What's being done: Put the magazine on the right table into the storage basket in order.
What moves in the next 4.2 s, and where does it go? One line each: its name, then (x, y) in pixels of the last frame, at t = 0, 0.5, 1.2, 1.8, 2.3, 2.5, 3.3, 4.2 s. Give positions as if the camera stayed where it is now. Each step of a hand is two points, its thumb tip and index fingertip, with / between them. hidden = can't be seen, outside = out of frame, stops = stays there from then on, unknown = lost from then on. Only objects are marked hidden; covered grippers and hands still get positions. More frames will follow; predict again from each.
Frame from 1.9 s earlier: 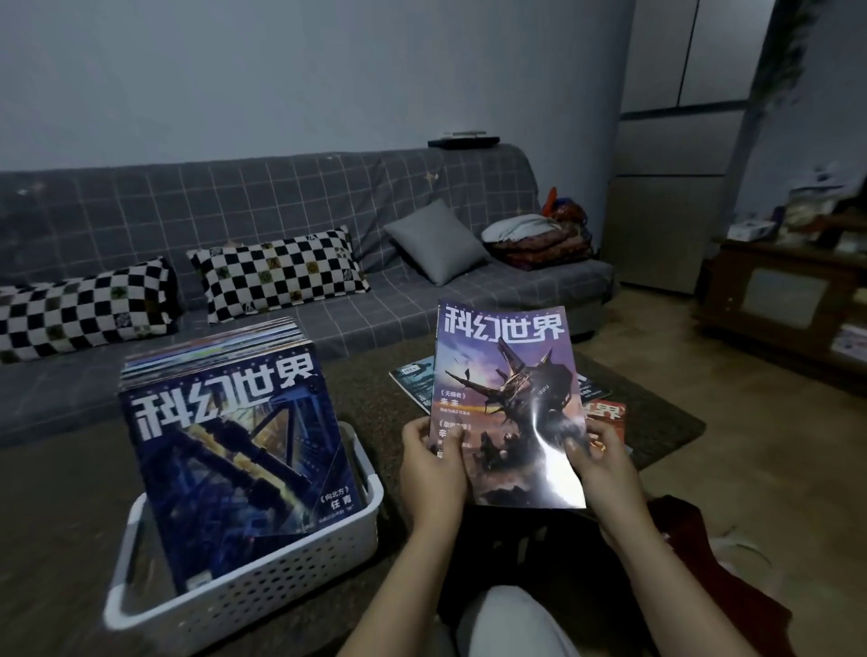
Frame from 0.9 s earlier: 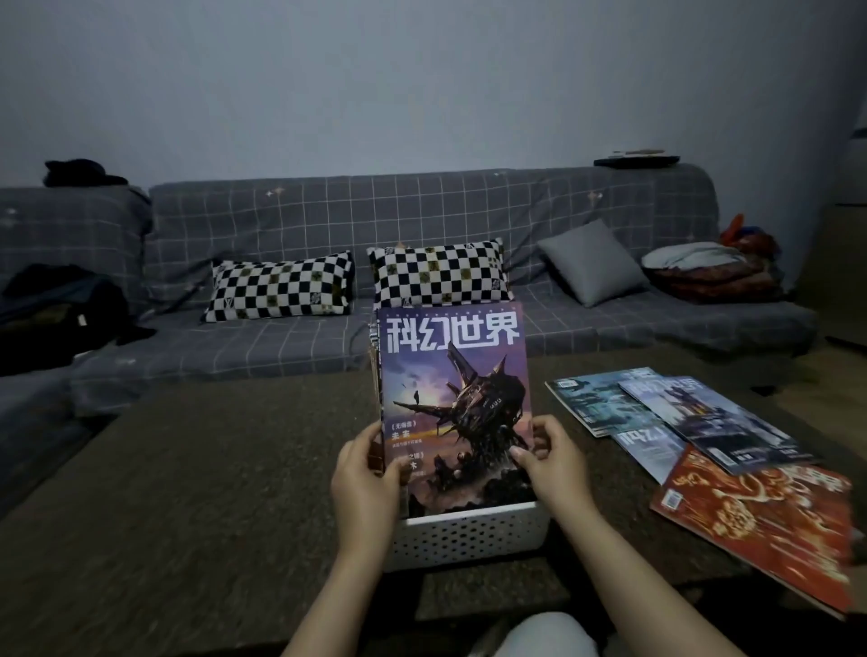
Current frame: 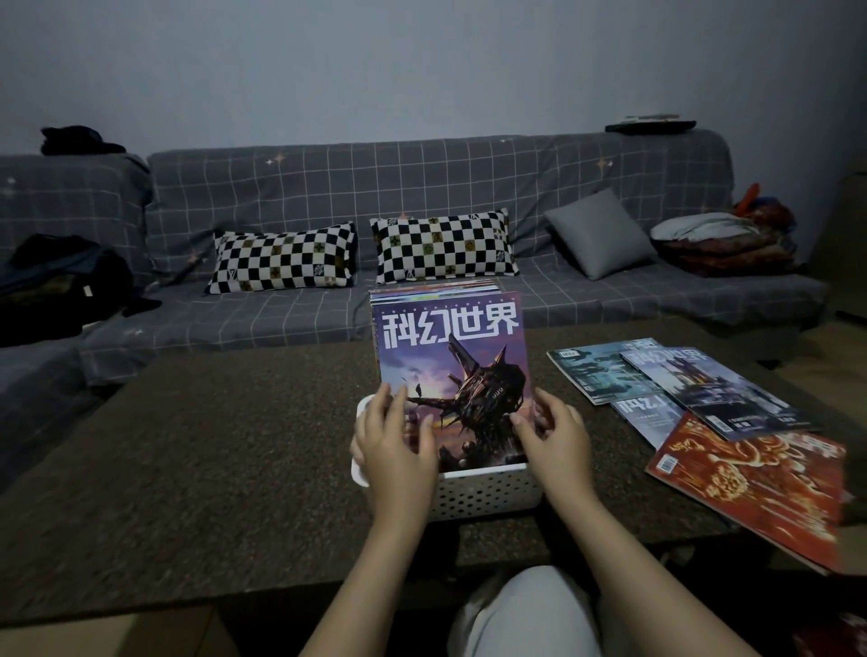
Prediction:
purple magazine with spiked statue cover: (454, 393) (435, 385) (435, 385) (435, 385) (435, 385) (435, 385) hidden hidden
red-orange magazine: (752, 481) (752, 481) (752, 478) (732, 519) (621, 408) (545, 370) (455, 387) (438, 387)
left hand: (428, 417)/(405, 387) (643, 429)/(630, 399) (701, 446)/(670, 427) (679, 488)/(662, 481) (559, 413)/(545, 397) (475, 385)/(465, 370) (415, 429)/(384, 395) (546, 402)/(525, 353)
right hand: (513, 417)/(533, 390) (689, 443)/(697, 426) (789, 503)/(825, 499) (799, 560)/(822, 556) (702, 454)/(731, 422) (612, 412)/(638, 378) (521, 406)/(529, 390) (593, 394)/(606, 369)

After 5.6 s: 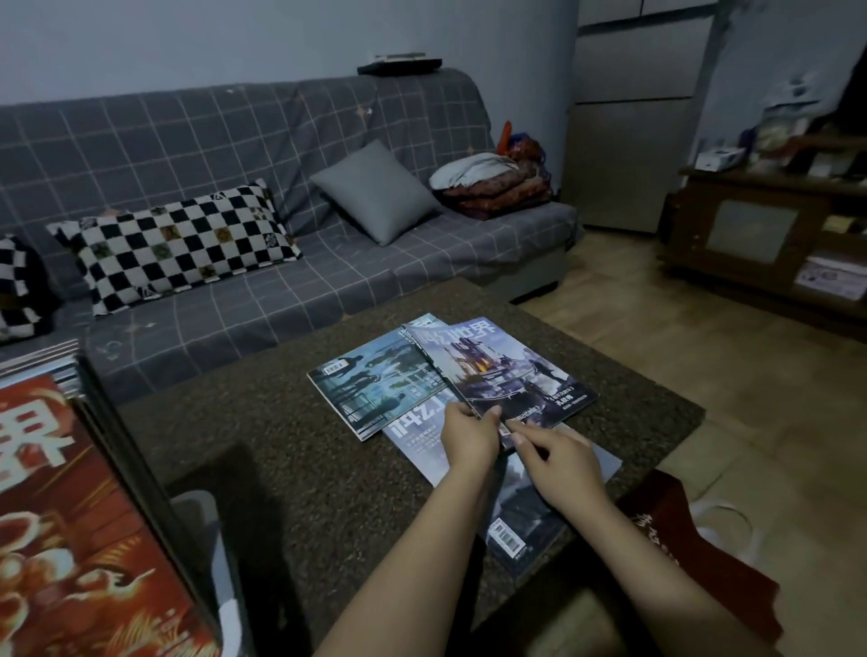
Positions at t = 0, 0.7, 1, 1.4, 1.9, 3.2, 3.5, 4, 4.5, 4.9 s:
red-orange magazine: (68, 542) (68, 542) (68, 542) (68, 542) (68, 542) outside outside hidden hidden hidden
lavender magazine with launch tower cover: (499, 374) (446, 408) (280, 451) outside (5, 604) outside outside outside outside (1, 618)
stack of magazines: (47, 363) (47, 363) (47, 363) (47, 363) (47, 363) (8, 346) (42, 374) (70, 391) (73, 385) (82, 383)
left hand: (499, 407)/(480, 416) (359, 532)/(359, 520) outside/(108, 613) outside outside outside outside outside outside outside
right hand: (516, 435)/(508, 420) (492, 463)/(518, 403) (375, 506)/(413, 402) (119, 582)/(165, 457) (135, 635)/(178, 540) outside outside outside/(9, 504) outside outside/(28, 492)

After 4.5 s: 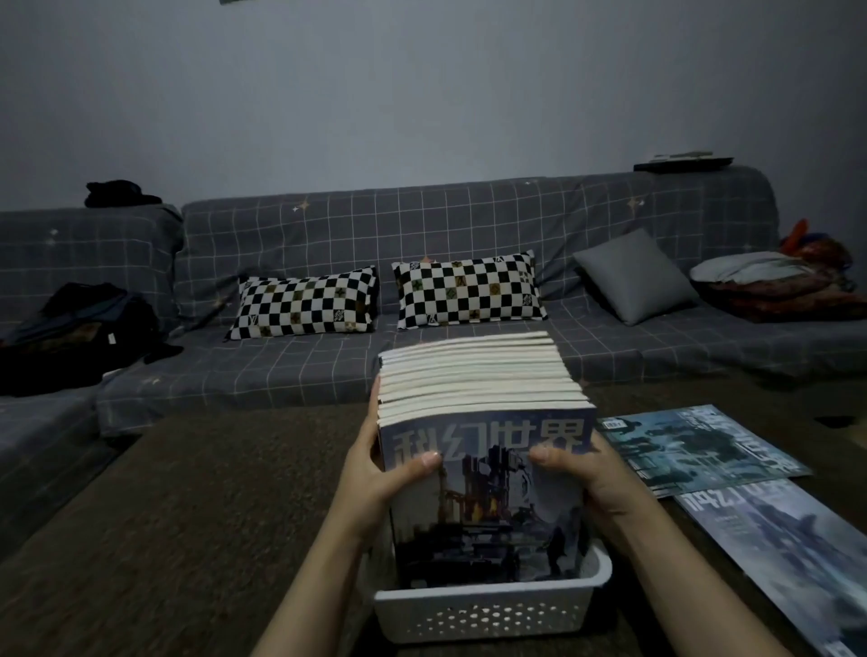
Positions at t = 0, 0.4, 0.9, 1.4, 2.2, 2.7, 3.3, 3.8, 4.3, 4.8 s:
lavender magazine with launch tower cover: (488, 504) (484, 497) (482, 492) (481, 497) (465, 489) (465, 489) (465, 489) (465, 489) hidden hidden
gray magazine with spaceship cover: (793, 558) (793, 558) (793, 558) (793, 558) (793, 558) (803, 577) outside (781, 559) (511, 422) (483, 465)
stack of magazines: (474, 375) (471, 375) (473, 367) (474, 360) (423, 359) stops
left hand: (442, 467)/(396, 399) (436, 454)/(413, 411) (434, 446)/(414, 415) (425, 469)/(358, 426) (766, 576)/(748, 547) (784, 561)/(724, 535) (829, 639)/(809, 622) (745, 574)/(754, 560) (440, 455)/(431, 425) (419, 517)/(363, 460)
right hand: (529, 467)/(523, 421) (520, 460)/(516, 432) (518, 449)/(517, 439) (538, 454)/(568, 420) (844, 592)/(829, 569) (836, 587)/outside outside outside (590, 476)/(615, 457) (549, 517)/(568, 505)

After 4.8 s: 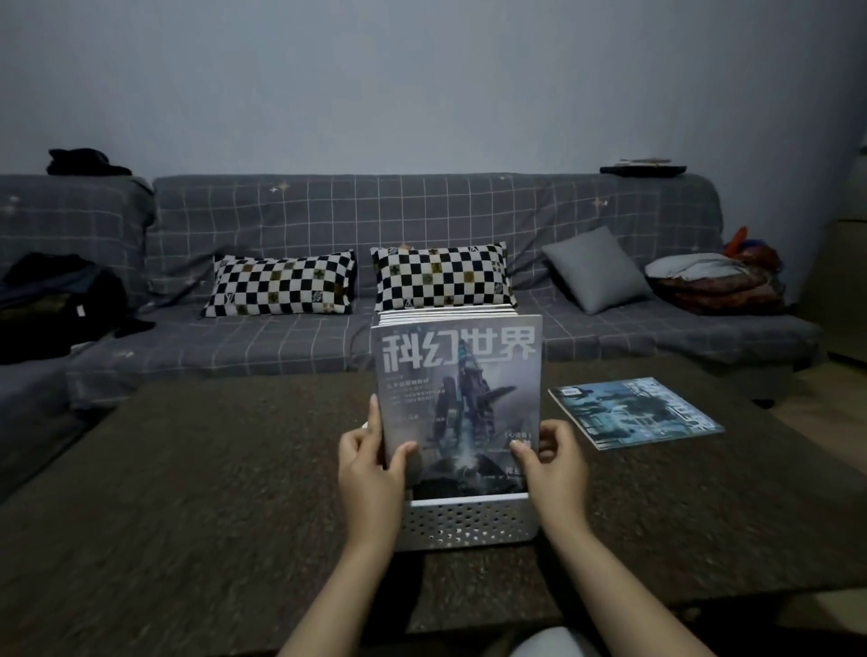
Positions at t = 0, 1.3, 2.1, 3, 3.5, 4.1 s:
gray magazine with spaceship cover: (459, 410) (439, 423) (439, 423) (439, 423) (439, 423) hidden
teal magazine with robot cover: (633, 412) (633, 412) (640, 407) (691, 472) (681, 444) (489, 384)
left hand: (407, 443)/(362, 394) (570, 471)/(574, 456) (619, 394)/(602, 385) (648, 443)/(629, 437) (625, 428)/(599, 422) (424, 393)/(416, 389)
right hand: (513, 444)/(528, 434) (620, 471)/(626, 449) (653, 423)/(657, 419) (728, 491)/(746, 481) (752, 470)/(770, 450) (557, 393)/(569, 379)

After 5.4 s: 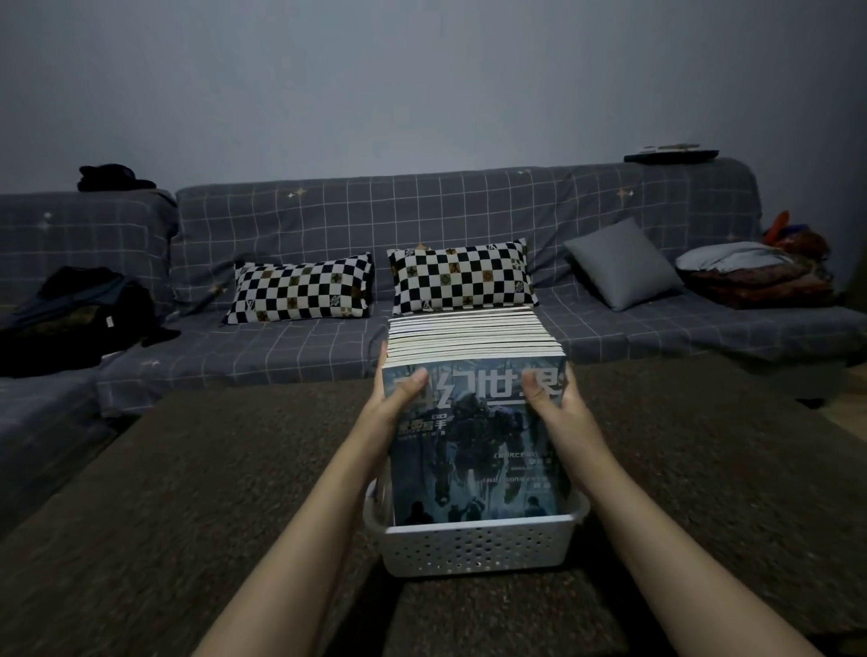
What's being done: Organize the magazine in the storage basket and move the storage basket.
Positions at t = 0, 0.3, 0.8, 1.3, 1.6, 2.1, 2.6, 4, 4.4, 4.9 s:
teal magazine with robot cover: (477, 447) (477, 446) (476, 446) (476, 448) (477, 450) (479, 447) (478, 441) (708, 336) (704, 336) (727, 319)
stack of magazines: (469, 335) (471, 335) (471, 336) (470, 337) (471, 334) (472, 329) (472, 329) (689, 273) (683, 272) (704, 260)
white perforated plastic basket: (477, 545) (477, 545) (477, 545) (477, 545) (477, 545) (477, 545) (477, 543) (698, 394) (696, 397) (717, 379)
left hand: (430, 369)/(409, 357) (404, 309)/(425, 322) (451, 316)/(406, 303) (436, 304)/(411, 310) (391, 369)/(419, 375) (417, 418)/(400, 402) (433, 484)/(408, 441) (678, 356)/(636, 329) (679, 370)/(642, 360) (703, 352)/(657, 345)
right hand: (522, 369)/(539, 347) (557, 283)/(526, 299) (508, 296)/(514, 298) (521, 300)/(525, 303) (557, 363)/(545, 354) (534, 422)/(537, 409) (534, 468)/(541, 469) (745, 343)/(738, 362) (733, 369)/(773, 382) (759, 347)/(790, 355)

